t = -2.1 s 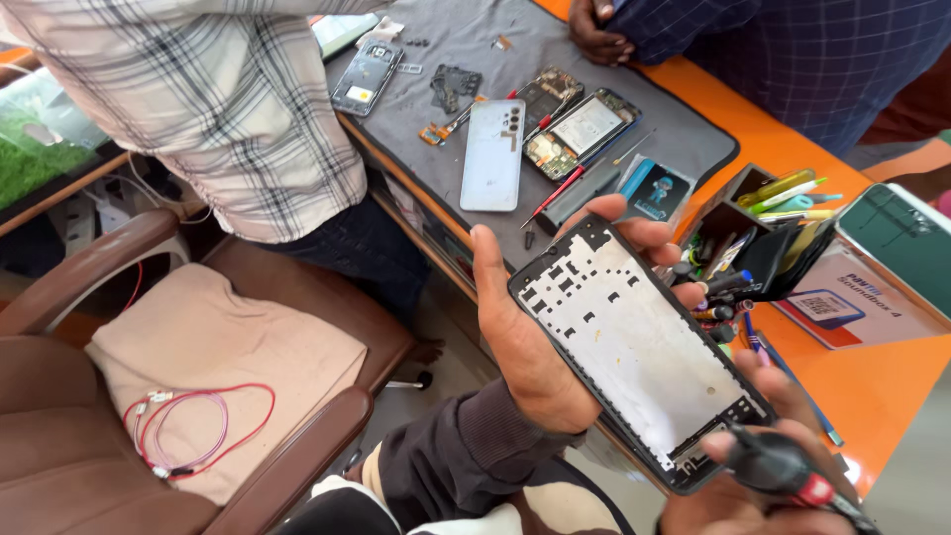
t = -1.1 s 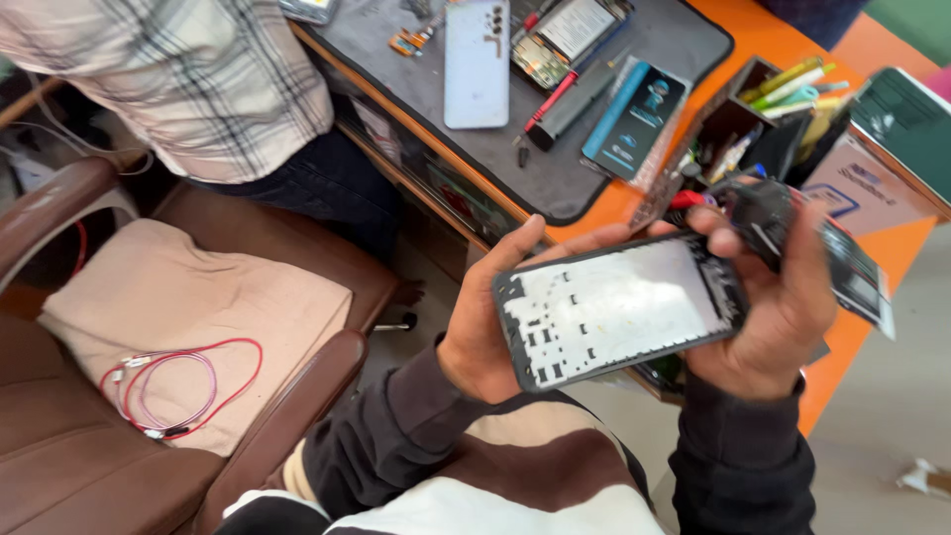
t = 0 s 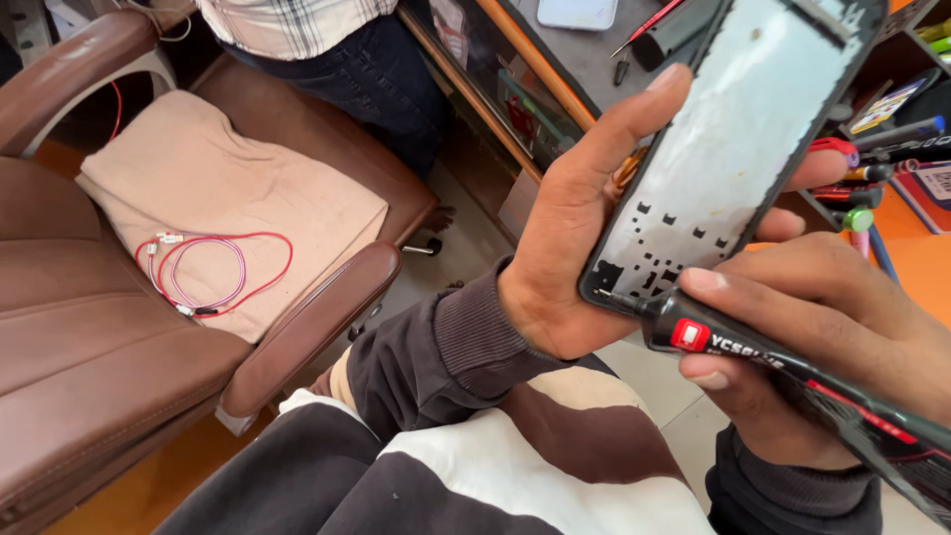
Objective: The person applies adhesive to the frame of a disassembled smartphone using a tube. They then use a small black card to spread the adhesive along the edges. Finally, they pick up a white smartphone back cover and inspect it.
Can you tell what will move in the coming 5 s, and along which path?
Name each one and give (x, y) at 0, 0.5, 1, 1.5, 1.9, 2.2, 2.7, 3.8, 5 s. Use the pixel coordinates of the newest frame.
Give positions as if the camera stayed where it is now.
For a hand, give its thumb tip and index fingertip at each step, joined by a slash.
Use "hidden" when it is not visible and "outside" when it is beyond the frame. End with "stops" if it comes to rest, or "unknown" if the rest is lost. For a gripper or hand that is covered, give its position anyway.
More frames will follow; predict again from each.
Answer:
black and silver smartphone frame: (731, 137) (733, 133) (741, 132) (747, 134) (746, 133) (746, 131) (751, 135) (755, 136) (762, 138)
left hand: (642, 105)/(770, 131) (643, 108)/(770, 129) (652, 102)/(777, 130) (656, 103)/(783, 130) (659, 93)/(783, 124) (660, 91)/(785, 119) (661, 97)/(789, 118) (668, 96)/(789, 119) (678, 91)/(798, 121)

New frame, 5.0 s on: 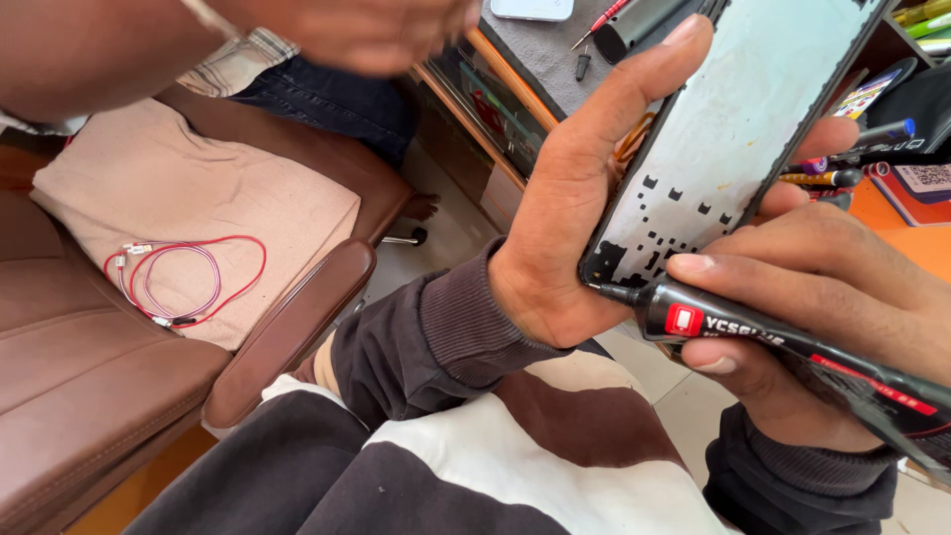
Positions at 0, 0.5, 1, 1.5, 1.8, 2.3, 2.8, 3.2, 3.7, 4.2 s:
black and red adhesive tube: (817, 364) (833, 364) (843, 359) (852, 342) (858, 342) (879, 339) (868, 335) (861, 333) (857, 334) (848, 335)
left hand: (649, 65)/(774, 94) (658, 70)/(790, 99) (660, 75)/(788, 101) (663, 63)/(786, 101) (665, 61)/(791, 102) (667, 52)/(794, 93) (665, 50)/(795, 100) stops
right hand: (673, 343)/(696, 257) (692, 343)/(710, 259) (711, 340)/(721, 254) (727, 332)/(728, 249) (723, 330)/(728, 250) (739, 327)/(744, 245) (738, 326)/(739, 245) (731, 320)/(736, 243) (719, 323)/(724, 243) (715, 328)/(717, 242)

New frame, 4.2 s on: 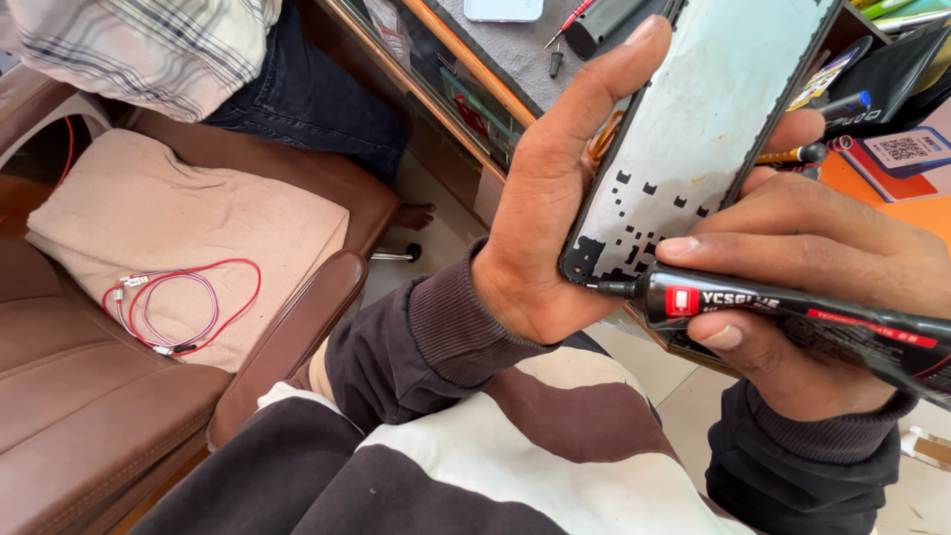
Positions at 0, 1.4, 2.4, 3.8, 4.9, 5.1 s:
black and silver smartphone frame: (704, 110) (650, 125) (620, 211) (646, 232) (643, 223) (650, 221)
black and red adhesive tube: (817, 320) (875, 309) (843, 73) (922, 262) (905, 269) (910, 271)
left hand: (618, 56)/(755, 93) (573, 85)/outside (526, 152)/(606, 170) (545, 195)/(675, 205) (551, 185)/(676, 187) (546, 184)/(672, 194)
right hand: (690, 320)/(686, 236) (871, 270)/(870, 192) outside/(737, 12) (779, 168)/(735, 77) (761, 182)/(725, 107) (778, 171)/(734, 92)

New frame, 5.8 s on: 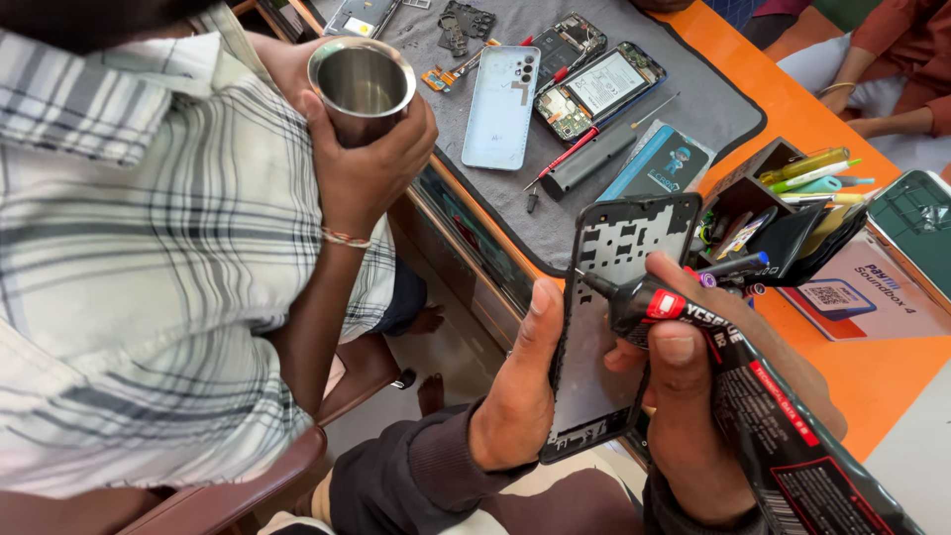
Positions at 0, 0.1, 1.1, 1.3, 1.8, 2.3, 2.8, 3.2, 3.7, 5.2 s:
black and silver smartphone frame: (614, 324) (615, 322) (616, 294) (620, 292) (626, 279) (642, 258) (675, 229) (706, 210) (729, 206) (652, 51)
black and red adhesive tube: (765, 409) (765, 411) (726, 425) (726, 428) (716, 429) (719, 434) (750, 426) (786, 418) (806, 432) (691, 327)
left hand: (531, 283)/(646, 321) (532, 280)/(643, 325) (538, 256)/(647, 259) (544, 247)/(653, 267) (547, 233)/(666, 260) (559, 207)/(678, 256) (591, 180)/(719, 219) (623, 163)/(752, 197) (643, 148)/(776, 197) (566, 30)/(689, 42)
right hand: (669, 324)/(667, 270) (664, 323)/(663, 268) (630, 325)/(656, 285) (631, 329)/(652, 297) (636, 327)/(653, 301) (652, 332)/(669, 302) (683, 330)/(702, 302) (717, 318)/(738, 293) (732, 330)/(753, 305) (623, 280)/(662, 226)

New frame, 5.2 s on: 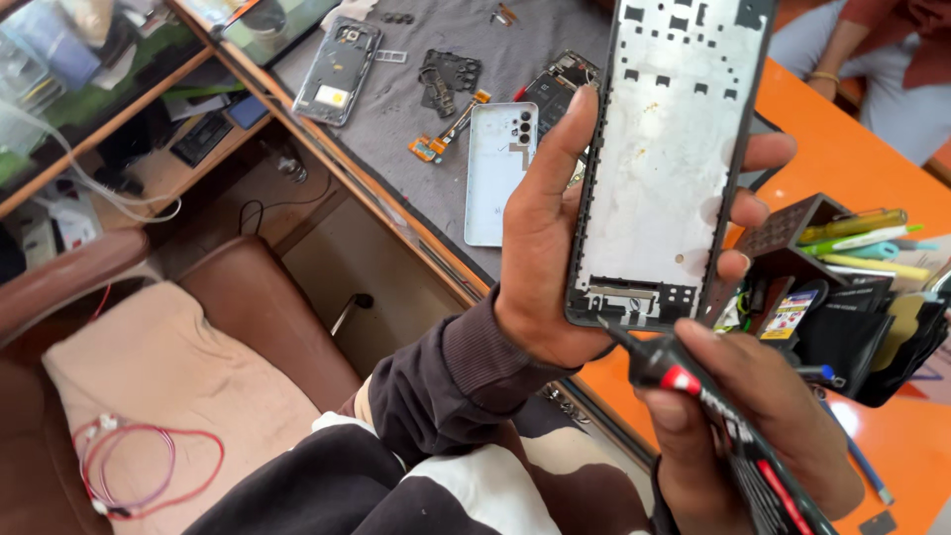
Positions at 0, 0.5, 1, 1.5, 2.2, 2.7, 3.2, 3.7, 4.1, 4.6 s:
black and silver smartphone frame: (672, 141) (658, 137) (662, 145) (671, 156) (677, 170) (668, 166) (672, 167) (697, 184) stops
black and red adhesive tube: (743, 461) (715, 442) (724, 451) (735, 464) (743, 472) (850, 477) (849, 433) (809, 484) (823, 502) (772, 463)
left hand: (565, 116)/(717, 132) (553, 100)/(706, 132) (558, 110)/(703, 129) (568, 117)/(719, 136) (592, 112)/(745, 156) (568, 113)/(726, 127) (564, 133)/(732, 151) (569, 166)/(752, 163) (578, 166)/(747, 161) (584, 190)/(733, 190)
right hand: (656, 394)/(695, 328) (614, 352)/(662, 300) (624, 356)/(669, 313) (632, 364)/(673, 329) (635, 378)/(673, 332) (806, 494)/(738, 407) (757, 395)/(768, 331) (793, 379)/(756, 440) (807, 391)/(756, 447) (690, 388)/(733, 334)

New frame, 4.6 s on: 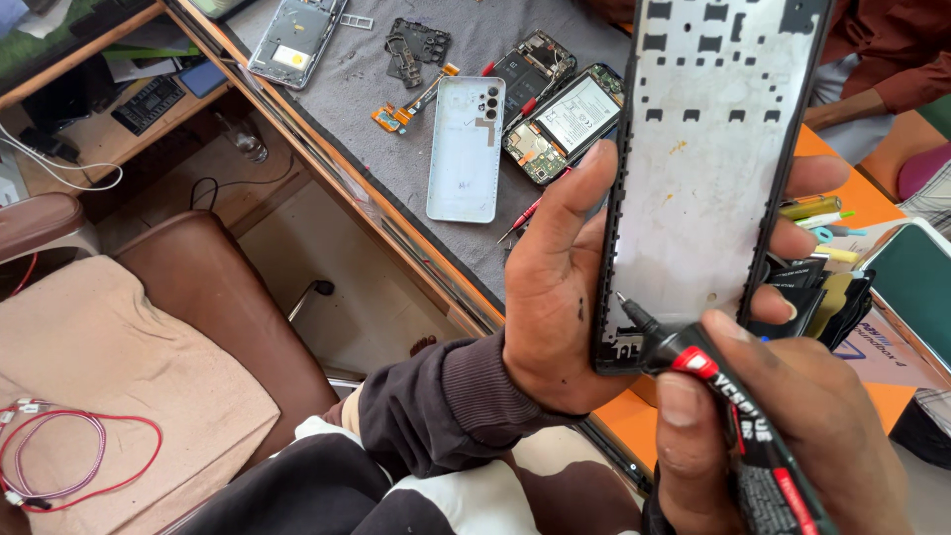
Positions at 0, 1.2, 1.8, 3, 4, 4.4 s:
black and silver smartphone frame: (703, 171) (707, 174) (703, 173) (700, 172) (704, 210) (745, 257)
black and red adhesive tube: (764, 458) (767, 453) (765, 454) (764, 462) (817, 478) hidden
left hand: (585, 167)/(739, 177) (587, 162)/(737, 177) (585, 163)/(731, 182) (583, 163)/(732, 180) (586, 161)/(761, 185) (622, 202)/(812, 202)
right hand: (681, 380)/(729, 325) (681, 359)/(712, 326) (678, 355)/(709, 325) (676, 372)/(706, 338) (791, 443)/(758, 401) (811, 410)/(772, 384)

